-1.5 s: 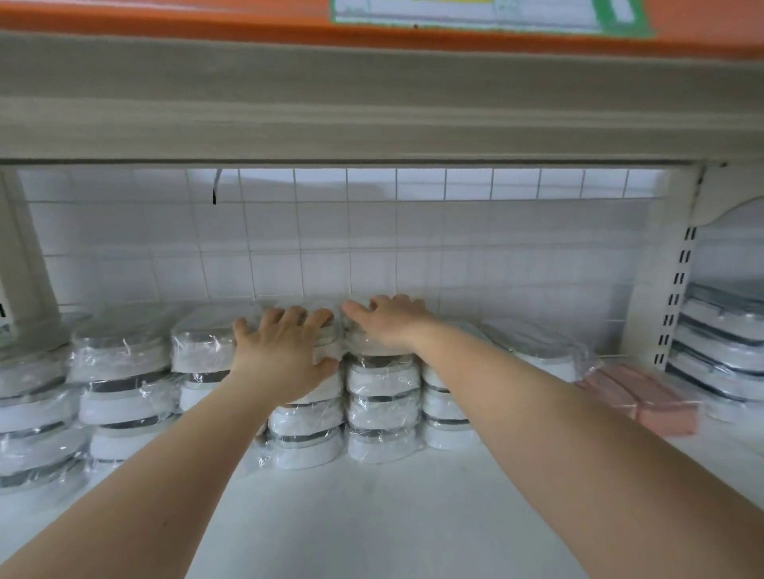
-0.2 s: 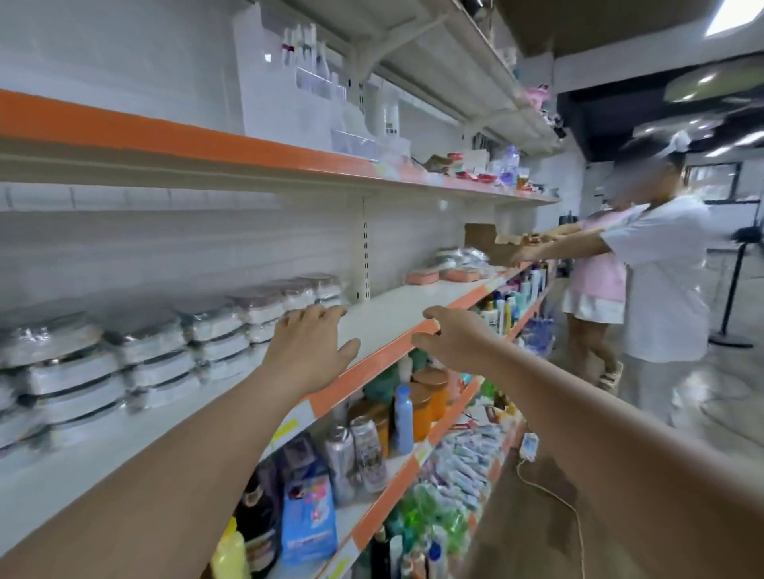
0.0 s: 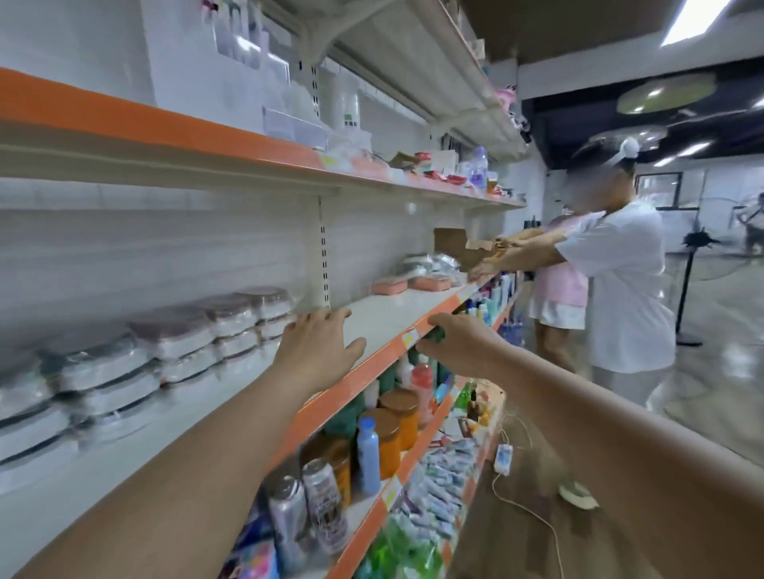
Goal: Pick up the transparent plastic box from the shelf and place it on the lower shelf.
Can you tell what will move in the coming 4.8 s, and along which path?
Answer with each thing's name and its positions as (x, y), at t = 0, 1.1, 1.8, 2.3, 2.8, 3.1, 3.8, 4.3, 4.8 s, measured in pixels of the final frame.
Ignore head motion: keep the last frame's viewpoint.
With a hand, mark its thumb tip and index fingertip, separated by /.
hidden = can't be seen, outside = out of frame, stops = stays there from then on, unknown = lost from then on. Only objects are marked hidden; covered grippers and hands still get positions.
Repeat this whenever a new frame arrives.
pink soap box with clear lid: (389, 286) (389, 286) (390, 291) (396, 296) (393, 298) (374, 293) (331, 401) outside hidden
pink soap box with clear lid: (430, 283) (430, 283) (431, 283) (431, 283) (427, 284) (410, 277) (344, 365) (103, 512) outside
left hand: (364, 331)/(349, 302) (429, 278)/(417, 270) (401, 284)/(393, 275) (417, 286)/(395, 279) (420, 288)/(394, 280) (408, 287)/(376, 275) (386, 381)/(330, 386) (138, 566)/outside unknown
right hand: (416, 336)/(426, 312) (451, 276)/(451, 271) (427, 274)/(430, 275) (429, 280)/(428, 275) (425, 277)/(420, 273) (412, 270)/(401, 262) (367, 358)/(320, 334) (146, 507)/(65, 460) unknown

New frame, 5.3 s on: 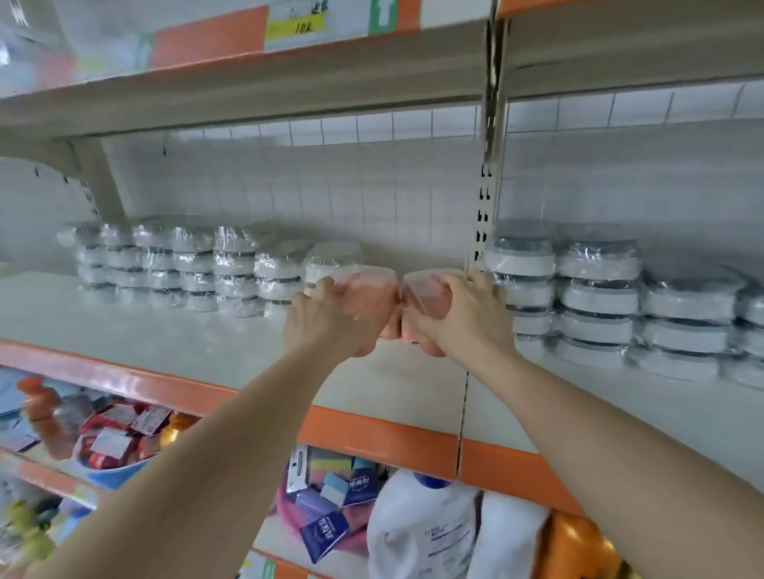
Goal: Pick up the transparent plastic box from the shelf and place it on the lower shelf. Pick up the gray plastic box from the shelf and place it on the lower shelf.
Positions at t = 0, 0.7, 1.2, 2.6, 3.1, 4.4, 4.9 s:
pink soap box with clear lid: (366, 301) (369, 279) (357, 275) hidden hidden hidden hidden
pink soap box with clear lid: (430, 304) (417, 283) (413, 284) hidden hidden hidden hidden
left hand: (366, 316)/(331, 283) (385, 309)/(374, 272) (370, 288)/(376, 260) outside unknown
right hand: (408, 311)/(435, 274) (392, 302)/(427, 270) (408, 302)/(427, 258) outside unknown

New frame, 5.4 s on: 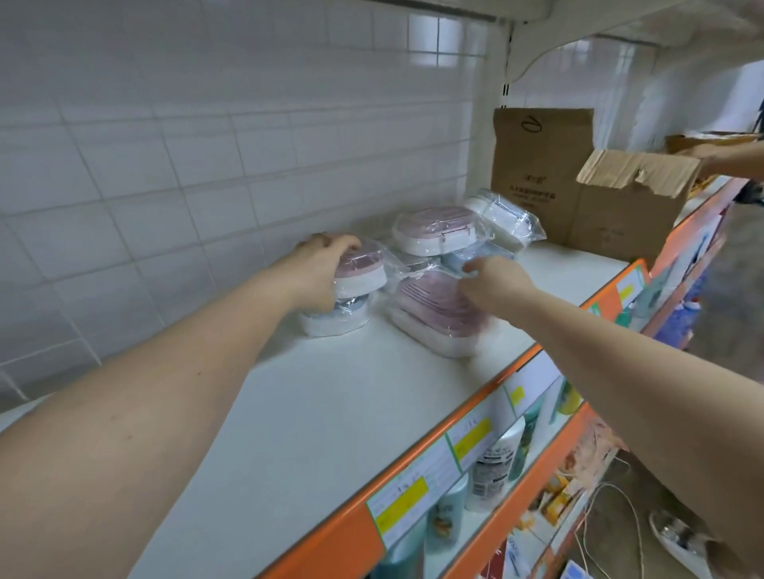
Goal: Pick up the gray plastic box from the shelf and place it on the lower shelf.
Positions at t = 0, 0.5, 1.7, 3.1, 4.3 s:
wrapped white box with mauve lid: (352, 270) (352, 264) (75, 344) hidden hidden
wrapped white box with mauve lid: (437, 312) (429, 313) (246, 327) hidden hidden
left hand: (338, 303)/(357, 247) (356, 274)/(351, 236) (127, 380)/(35, 343) unknown
right hand: (462, 276)/(458, 274) (418, 326)/(418, 273) (225, 367)/(246, 282) unknown

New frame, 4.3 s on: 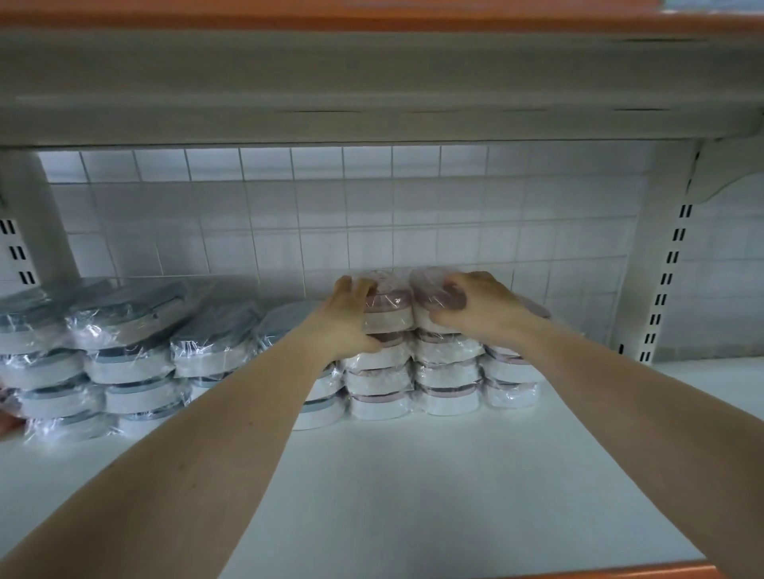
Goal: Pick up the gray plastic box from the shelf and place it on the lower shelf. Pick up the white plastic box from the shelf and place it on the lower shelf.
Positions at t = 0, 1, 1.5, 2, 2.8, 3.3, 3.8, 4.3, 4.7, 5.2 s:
left hand: (397, 343)/(376, 285) (444, 352)/(432, 288) outside/(729, 313) outside outside outside outside outside outside outside
right hand: (425, 313)/(439, 302) (482, 334)/(503, 289) outside outside outside outside outside outside outside outside

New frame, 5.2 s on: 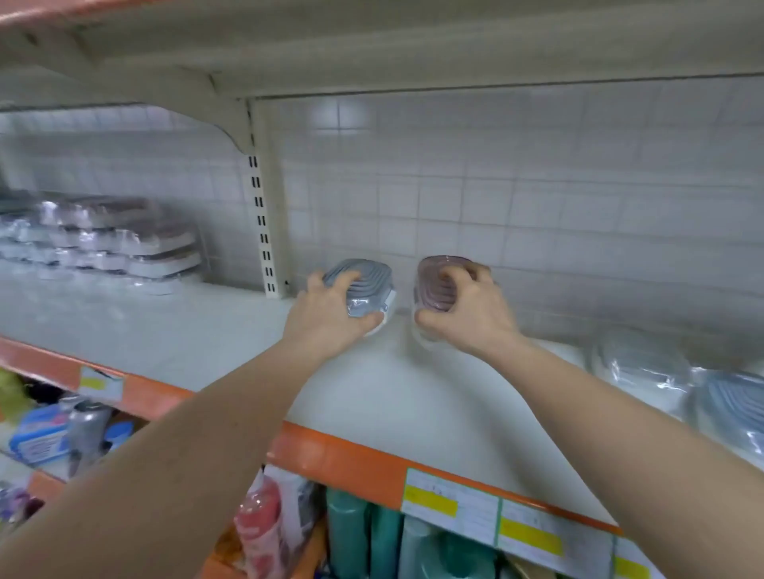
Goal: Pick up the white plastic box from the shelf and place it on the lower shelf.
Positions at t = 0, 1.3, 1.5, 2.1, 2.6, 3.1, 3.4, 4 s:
wrapped white box with blue-gray lid: (362, 291) outside outside outside outside outside outside outside
wrapped white box with mauve lid: (442, 290) (41, 227) (92, 219) (113, 218) stops
left hand: (384, 310)/(360, 268) outside outside outside outside outside outside outside
right hand: (415, 310)/(437, 268) outside/(45, 213) (60, 218)/(85, 212) (67, 178)/(103, 180) outside outside outside/(4, 183) outside/(8, 185)

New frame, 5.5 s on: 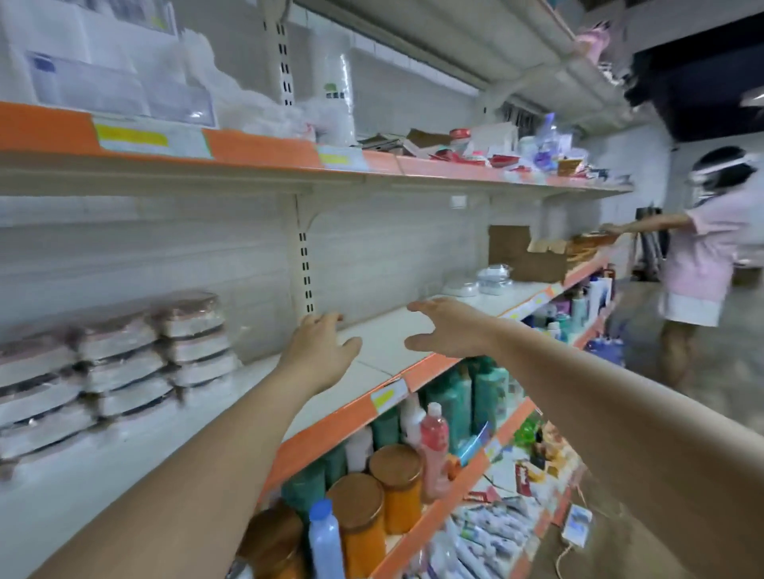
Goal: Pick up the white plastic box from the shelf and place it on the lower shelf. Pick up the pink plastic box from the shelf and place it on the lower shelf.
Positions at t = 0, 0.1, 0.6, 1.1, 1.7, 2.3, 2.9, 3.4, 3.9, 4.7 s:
wrapped white box with gray-green lid: (461, 288) (461, 288) (461, 288) (461, 288) (463, 285) (454, 293) (416, 298) (301, 359) (16, 466) outside
wrapped white box with blue-gray lid: (494, 284) (494, 284) (494, 284) (494, 284) (493, 282) (489, 285) (456, 287) (354, 345) (177, 386) outside
left hand: (359, 331)/(340, 307) (416, 320)/(395, 300) (506, 301)/(487, 287) (502, 283)/(490, 275) (482, 283)/(472, 271) (473, 289)/(456, 280) (445, 293)/(423, 282) (368, 347)/(326, 333) (146, 426)/(41, 420) outside
right hand: (402, 340)/(405, 300) (454, 327)/(453, 293) (537, 316)/(532, 293) (520, 287)/(518, 274) (491, 286)/(495, 277) (493, 288)/(492, 279) (465, 292)/(457, 278) (383, 357)/(357, 326) (200, 399)/(183, 363) outside

